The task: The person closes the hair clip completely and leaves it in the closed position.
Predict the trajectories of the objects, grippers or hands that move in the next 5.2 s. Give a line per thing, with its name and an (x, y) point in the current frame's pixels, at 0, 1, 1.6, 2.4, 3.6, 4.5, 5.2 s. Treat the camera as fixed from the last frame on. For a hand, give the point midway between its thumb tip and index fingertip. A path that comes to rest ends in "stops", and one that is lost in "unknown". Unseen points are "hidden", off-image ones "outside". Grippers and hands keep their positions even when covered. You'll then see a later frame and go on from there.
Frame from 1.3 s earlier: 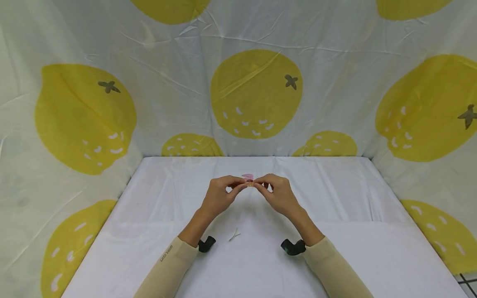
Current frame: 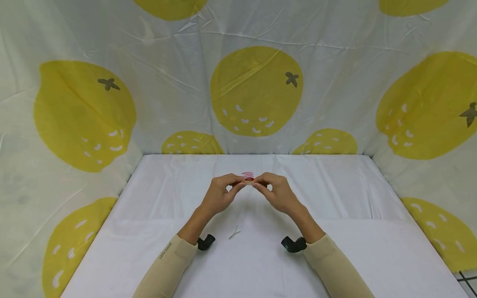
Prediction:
left hand: (241, 185) (240, 185) (239, 183) (239, 184) (238, 187) (237, 190) (231, 194)
right hand: (248, 186) (248, 186) (249, 183) (249, 184) (249, 187) (251, 188) (257, 189)

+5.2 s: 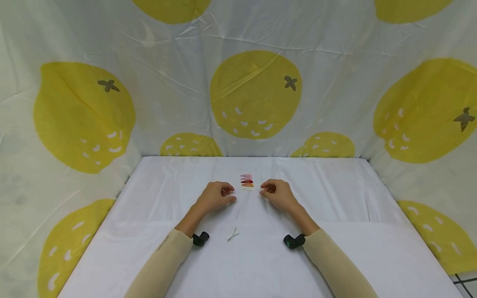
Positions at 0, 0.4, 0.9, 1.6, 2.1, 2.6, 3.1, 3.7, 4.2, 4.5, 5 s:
pale green hair clip: (233, 235) (233, 235) (233, 235) (233, 235) (236, 232) (239, 228) (243, 222) (247, 211) (250, 200) (250, 194) (249, 184)
left hand: (230, 196) (224, 197) (224, 207) (230, 226) (231, 233) (233, 233) (238, 219) (242, 211) (244, 205) (242, 197) (243, 184)
right hand: (256, 191) (254, 192) (254, 197) (248, 211) (238, 227) (238, 231) (240, 224) (243, 216) (248, 203) (249, 196) (248, 185)

